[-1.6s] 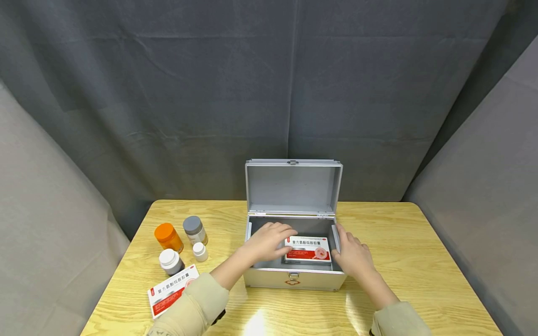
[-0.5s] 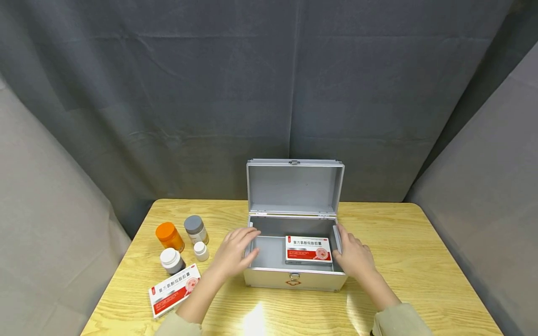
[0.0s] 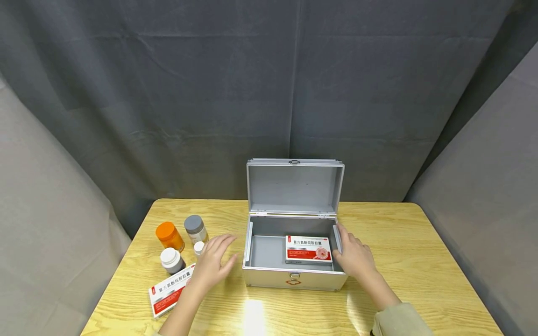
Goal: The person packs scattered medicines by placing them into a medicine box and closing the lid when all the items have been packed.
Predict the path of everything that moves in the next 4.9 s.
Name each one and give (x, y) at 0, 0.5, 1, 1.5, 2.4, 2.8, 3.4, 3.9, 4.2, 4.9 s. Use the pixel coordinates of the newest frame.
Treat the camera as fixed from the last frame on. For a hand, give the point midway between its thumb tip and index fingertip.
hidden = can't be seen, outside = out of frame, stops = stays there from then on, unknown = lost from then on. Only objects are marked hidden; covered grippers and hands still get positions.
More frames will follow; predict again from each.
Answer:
red and white medicine carton: (175, 289) (175, 289) (175, 289) (177, 288) (177, 288) (178, 291) (177, 291) (180, 291) (185, 286) (195, 267)
left hand: (245, 244) (229, 253) (211, 262) (208, 275) (206, 279) (207, 281) (205, 282) (206, 280) (210, 275) (219, 259)

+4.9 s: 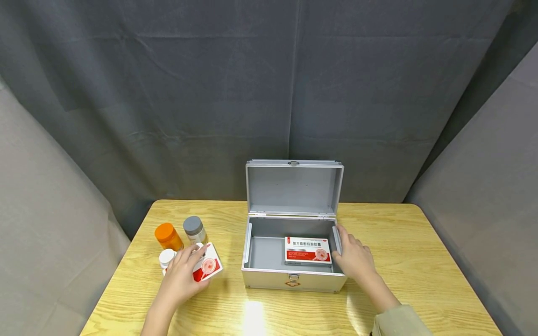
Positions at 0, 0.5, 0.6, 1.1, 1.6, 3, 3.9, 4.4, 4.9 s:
red and white medicine carton: (193, 269) (198, 261) (200, 259) (208, 255) (215, 252) (241, 240) (262, 233) (275, 232) (283, 234)
left hand: (218, 260) (222, 254) (224, 252) (232, 248) (240, 245) (264, 234) (285, 230) (297, 231) (306, 235)

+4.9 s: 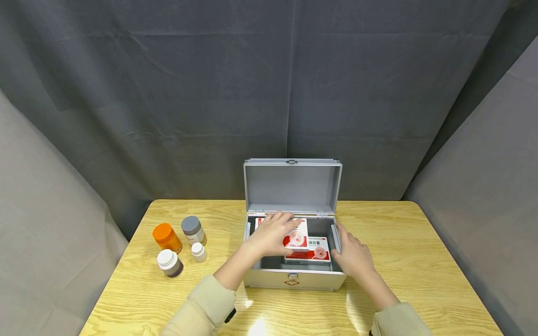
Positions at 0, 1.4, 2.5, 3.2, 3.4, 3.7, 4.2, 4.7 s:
red and white medicine carton: (282, 233) (293, 238) (301, 242) (304, 242) stops
left hand: (305, 234) (314, 240) (321, 243) (325, 245) stops

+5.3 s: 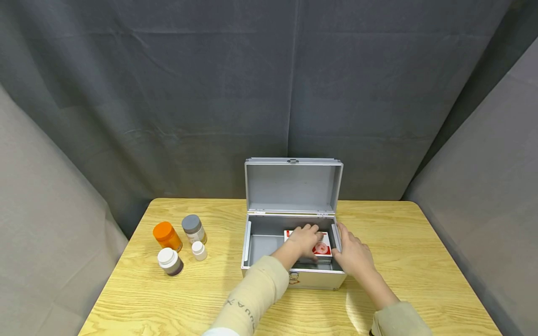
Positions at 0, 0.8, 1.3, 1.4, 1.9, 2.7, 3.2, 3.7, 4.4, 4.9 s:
left hand: (326, 247) (319, 247) (320, 246) (321, 245) (311, 240) (273, 236) (247, 235) (225, 237) (217, 244) (213, 244)

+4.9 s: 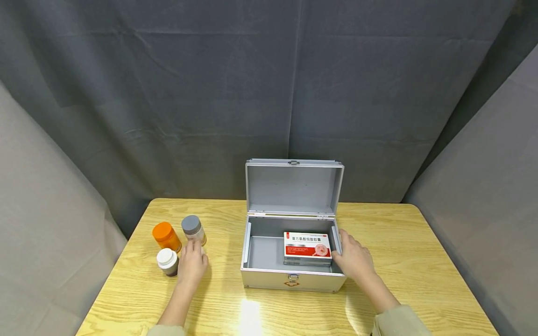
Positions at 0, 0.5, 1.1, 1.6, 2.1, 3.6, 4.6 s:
small white pill bottle: hidden (198, 251) (199, 251) (205, 245) (214, 235) (267, 233) (290, 254)
left hand: (213, 245) (211, 245) (213, 245) (220, 238) (228, 229) (282, 230) (305, 250)

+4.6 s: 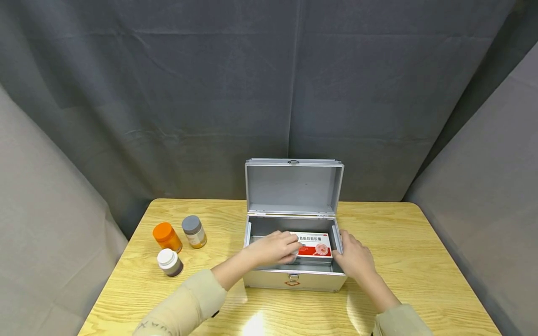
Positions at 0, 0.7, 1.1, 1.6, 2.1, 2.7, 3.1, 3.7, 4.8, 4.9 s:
small white pill bottle: (291, 254) hidden hidden hidden hidden hidden hidden (315, 266) stops
left hand: (305, 249) (318, 259) (324, 259) (327, 260) (328, 264) (327, 266) (327, 266) (323, 260) (296, 242) (295, 241)

